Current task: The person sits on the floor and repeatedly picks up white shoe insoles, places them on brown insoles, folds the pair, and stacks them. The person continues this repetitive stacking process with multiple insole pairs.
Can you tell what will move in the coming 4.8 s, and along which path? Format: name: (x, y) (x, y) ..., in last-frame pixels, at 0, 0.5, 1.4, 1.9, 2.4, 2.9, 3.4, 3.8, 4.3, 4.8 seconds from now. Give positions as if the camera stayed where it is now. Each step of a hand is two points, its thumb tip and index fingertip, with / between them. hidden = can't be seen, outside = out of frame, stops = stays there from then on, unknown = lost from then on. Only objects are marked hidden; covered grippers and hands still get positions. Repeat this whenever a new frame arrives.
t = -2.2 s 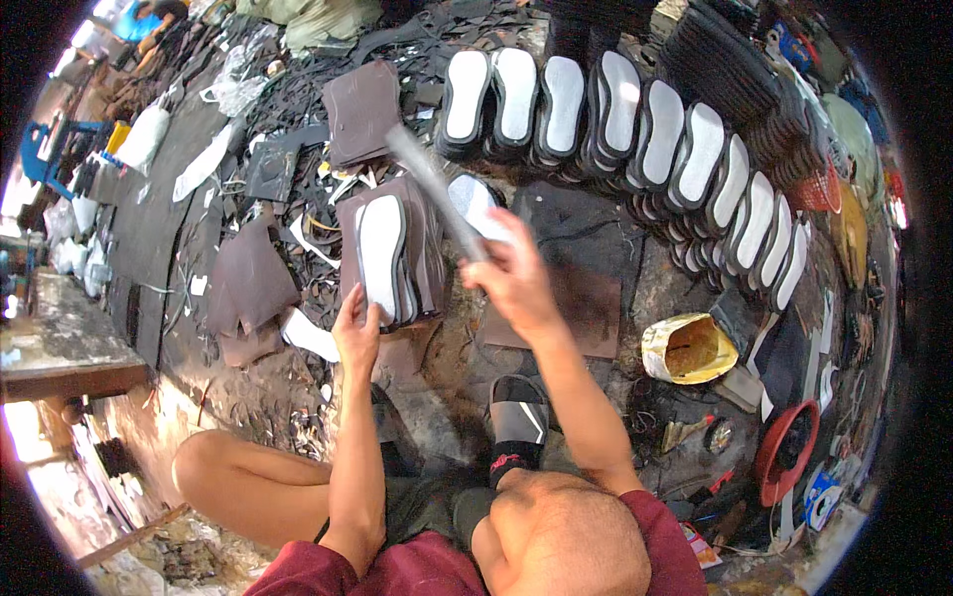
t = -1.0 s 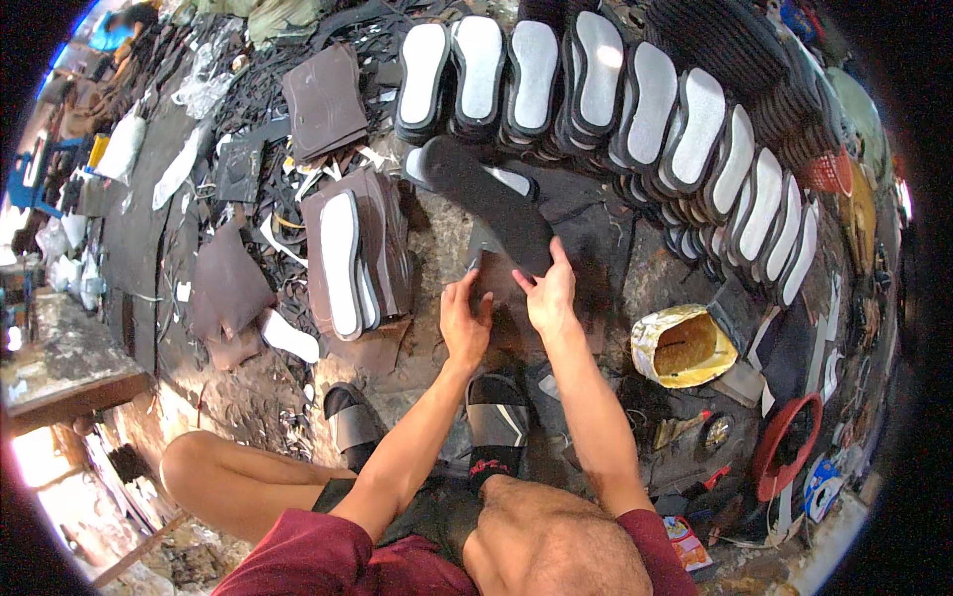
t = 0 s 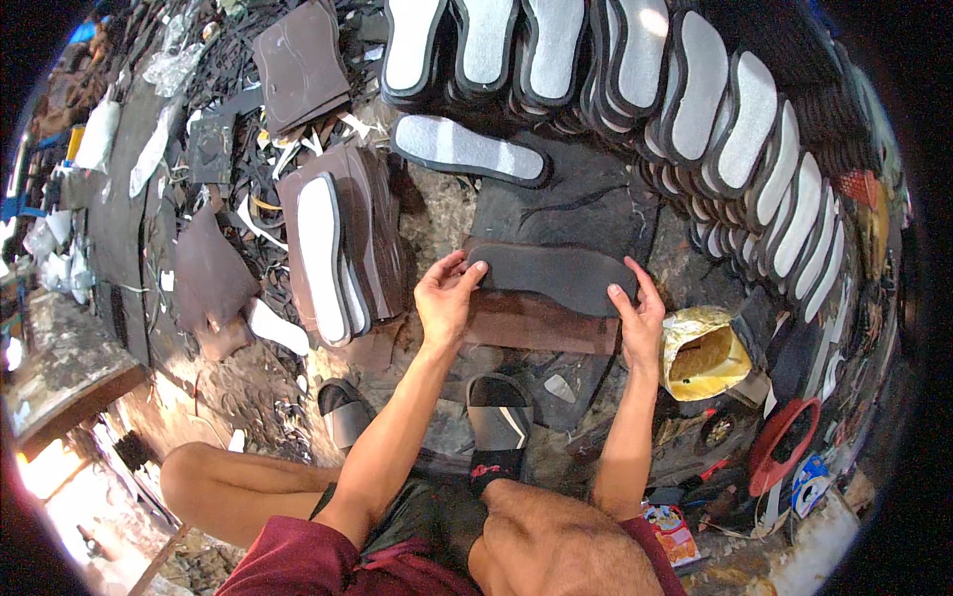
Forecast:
white insole with black backing: (551, 274) (547, 262) (558, 253) hidden hidden hidden (549, 341) (597, 368) stops
brown sheet: (543, 316) (543, 316) (543, 316) (604, 309) (569, 288) (569, 361) (567, 301) (607, 347) stops
white insole with black backing: (322, 256) (322, 256) (322, 256) (322, 256) (322, 256) (322, 256) (322, 256) (335, 245) (236, 265) (454, 292)
white insole with black backing: (356, 298) (356, 298) (356, 298) (356, 298) (356, 298) (356, 298) (356, 298) (356, 298) (349, 264) (344, 271)
left hand: (484, 266)/(467, 255) (476, 267)/(462, 259) (466, 271)/(449, 251) (548, 388)/(572, 346) (519, 356)/(500, 311) (482, 392)/(471, 344) (556, 410)/(559, 356) (367, 298)/(310, 270) (295, 317)/(226, 302) (448, 397)/(334, 293)
right hand: (615, 285)/(628, 259) (604, 284)/(618, 262) (607, 299)/(620, 290) (585, 338)/(610, 320) (598, 358)/(605, 307) (685, 301)/(674, 267) (621, 345)/(639, 310) (426, 325)/(430, 289) (400, 303)/(399, 273) (488, 251)/(547, 168)

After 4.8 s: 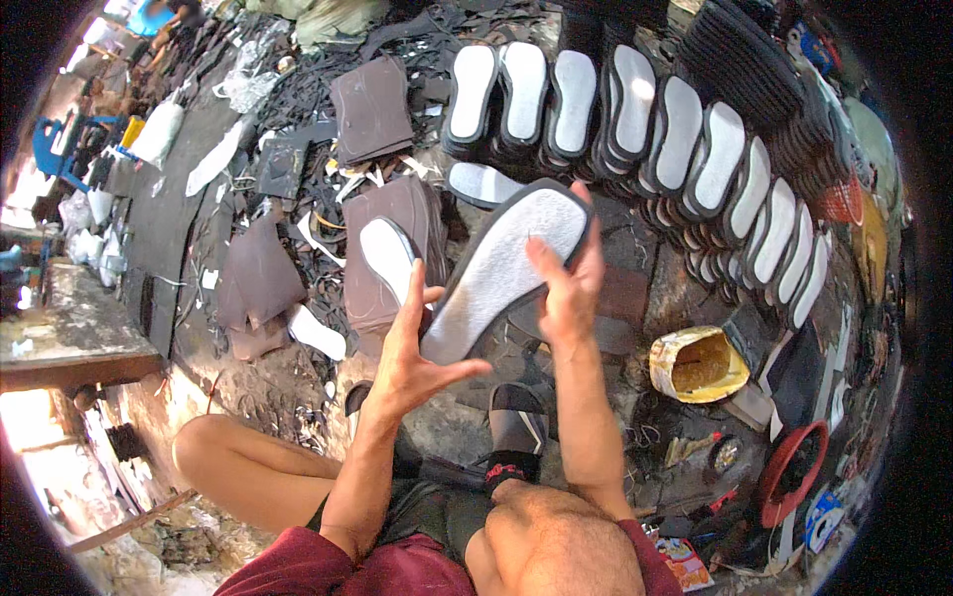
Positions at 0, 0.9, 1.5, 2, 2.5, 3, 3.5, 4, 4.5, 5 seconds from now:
white insole with black backing: (610, 337) (610, 337) (610, 337) (610, 337) (612, 340) (570, 342) stops
brown sheet: (618, 301) (618, 301) (618, 301) (590, 292) (601, 320) (572, 328) stops
white insole with black backing: (503, 271) (560, 326) (559, 347) (738, 316) (752, 338) (615, 299) (587, 293) (579, 297) stops
left hand: (486, 371)/(411, 261) (551, 293)/(536, 258) (542, 299)/(524, 284) (538, 292)/(522, 270) (553, 339)/(555, 333) (506, 290)/(484, 263) (521, 306)/(505, 287) (523, 294)/(508, 283) stops
right hand: (530, 241)/(572, 191) (641, 364)/(656, 346) (605, 371)/(653, 297) (751, 365)/(790, 367) (771, 402)/(792, 403) (676, 309)/(697, 291) (645, 297)/(659, 278) (634, 305)/(649, 291) (630, 312)/(645, 303) (626, 316)/(652, 304)

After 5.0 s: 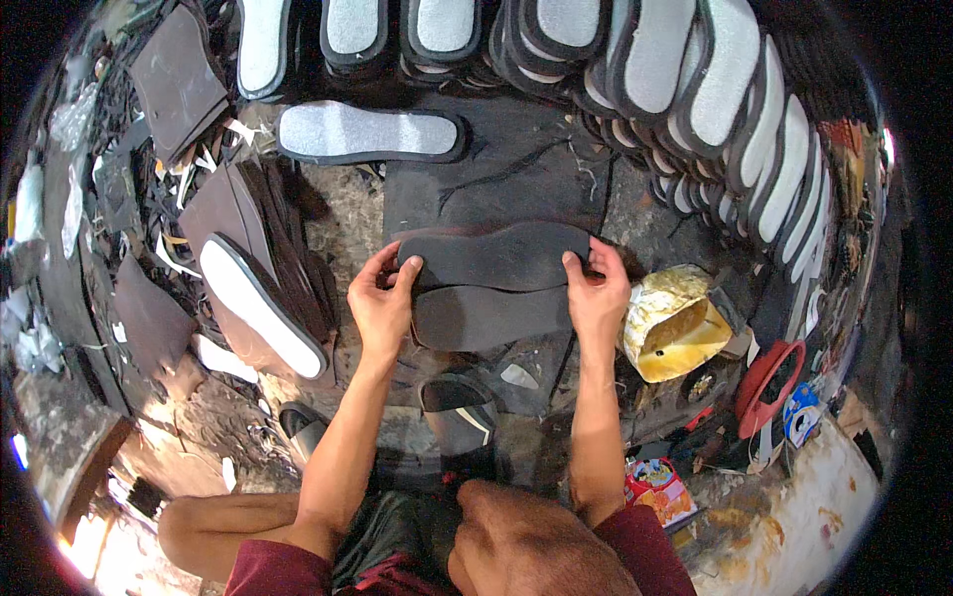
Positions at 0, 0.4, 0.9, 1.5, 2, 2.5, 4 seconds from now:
brown sheet: (491, 289) (503, 305) (426, 494) (441, 531) (440, 535) (447, 530) (450, 472)
white insole with black backing: (494, 256) (507, 279) (487, 326) (431, 448) (444, 441) (461, 445) hidden
left hand: (417, 260)/(400, 244) (401, 241)/(408, 235) (271, 325)/(370, 349) (427, 463)/(385, 373) (427, 477)/(391, 392) (434, 480)/(413, 412) (450, 457)/(434, 376)
right hand: (568, 258)/(602, 238) (574, 302)/(605, 276) (445, 445)/(467, 350) (518, 503)/(531, 536) (509, 488)/(547, 505) (502, 476)/(542, 491) (488, 443)/(501, 382)

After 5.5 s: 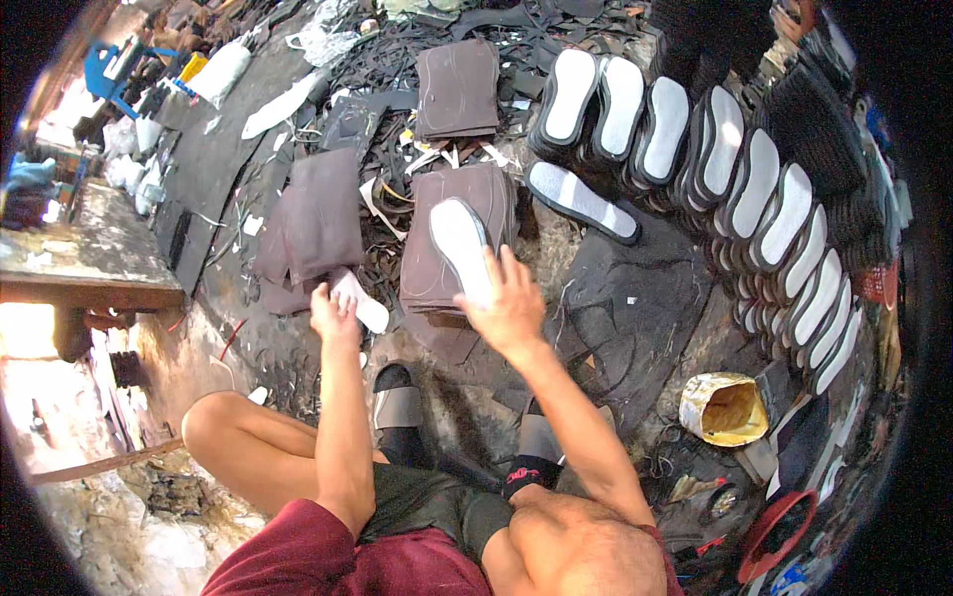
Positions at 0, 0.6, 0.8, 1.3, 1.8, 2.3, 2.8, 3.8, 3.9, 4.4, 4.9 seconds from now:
white insole with black backing: (466, 253) (642, 346) (645, 352) (669, 339) (691, 326) (640, 317) (643, 385) (735, 390) (732, 378) (607, 323) (606, 323)
brown sheet: (450, 241) (450, 235) (507, 269) (574, 342) (573, 338) (614, 352) (614, 352) (627, 342) (623, 344) (592, 352) (592, 352)
left hand: (324, 284)/(329, 284) (424, 183)/(416, 180) (528, 314)/(536, 306) (518, 339)/(487, 297) (529, 326)/(523, 287) (606, 286)/(599, 273) (608, 307)/(619, 314) (610, 386)/(619, 337) (608, 370)/(606, 313) (560, 298)/(547, 284) (561, 295)/(547, 282)
right hand: (482, 291)/(497, 248) (621, 384)/(664, 355) (609, 338)/(614, 317) (637, 354)/(653, 318) (664, 348)/(735, 327) (711, 374)/(765, 340) (724, 377)/(737, 329) (785, 427)/(803, 422) (778, 419)/(794, 412) (662, 344)/(671, 336) (658, 343)/(670, 337)

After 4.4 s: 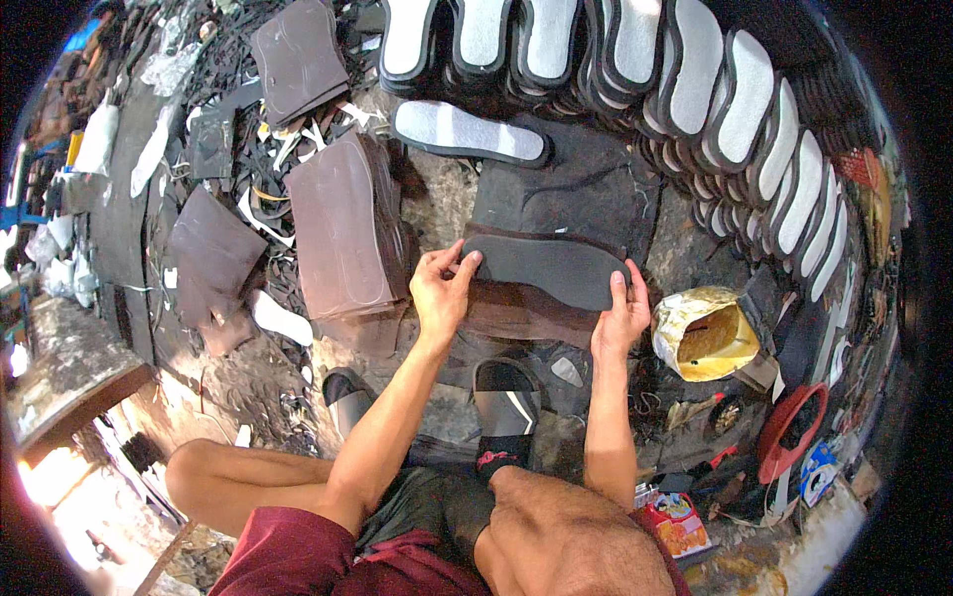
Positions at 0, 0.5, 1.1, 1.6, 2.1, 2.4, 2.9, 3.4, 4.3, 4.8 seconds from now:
white insole with black backing: (545, 268) (545, 263) (548, 259) (573, 268) hidden hidden hidden (583, 415) stops
brown sheet: (533, 305) (533, 305) (533, 305) (539, 308) (576, 253) (559, 246) (523, 271) (535, 278) stops
white insole with black backing: (471, 134) (471, 134) (471, 134) (471, 134) (471, 134) (471, 134) (471, 134) (471, 134) (513, 298) (516, 322)
left hand: (479, 257)/(461, 243) (480, 251)/(462, 238) (475, 256)/(457, 241) (507, 279)/(523, 239) (536, 356)/(506, 305) (515, 358)/(490, 308) (515, 371)/(497, 333) (512, 316)/(506, 291) (519, 364)/(500, 277) (545, 412)/(531, 381)
right hand: (619, 275)/(629, 261) (614, 274)/(627, 261) (611, 294)/(628, 279) (586, 313)/(607, 307) (614, 313)/(625, 266) (637, 335)/(637, 282) (627, 297)/(674, 255) (546, 229)/(572, 184) (554, 195)/(548, 165) (590, 315)/(637, 251)

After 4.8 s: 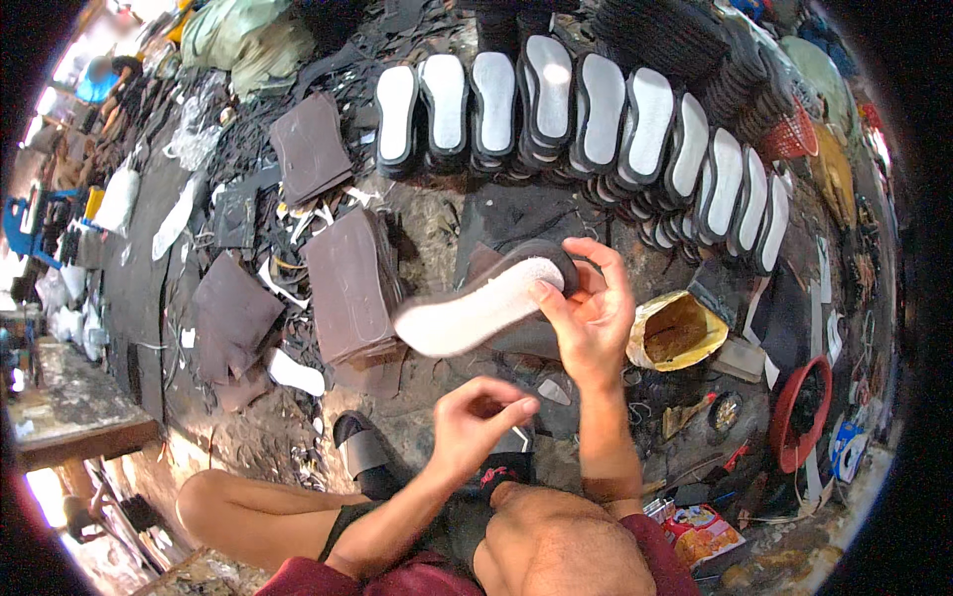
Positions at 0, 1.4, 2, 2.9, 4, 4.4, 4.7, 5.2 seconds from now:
brown sheet: (488, 265) (488, 265) (488, 265) (488, 265) (546, 299) (514, 285) stops
white insole with black backing: (484, 302) (484, 370) (495, 373) (482, 327) (674, 270) (561, 301) (521, 295) (533, 283)
left hand: (524, 389)/(508, 366) (495, 357)/(498, 332) (501, 359)/(484, 300) (464, 291)/(430, 264) (493, 319)/(481, 301) (462, 301)/(433, 277) (458, 301)/(443, 290) (469, 298)/(474, 289)
right hand: (534, 287)/(561, 240) (506, 301)/(520, 274) (523, 304)/(526, 285) (503, 403)/(524, 344) (731, 320)/(747, 311) (633, 295)/(641, 281) (602, 283)/(596, 269) (608, 278)/(611, 268)

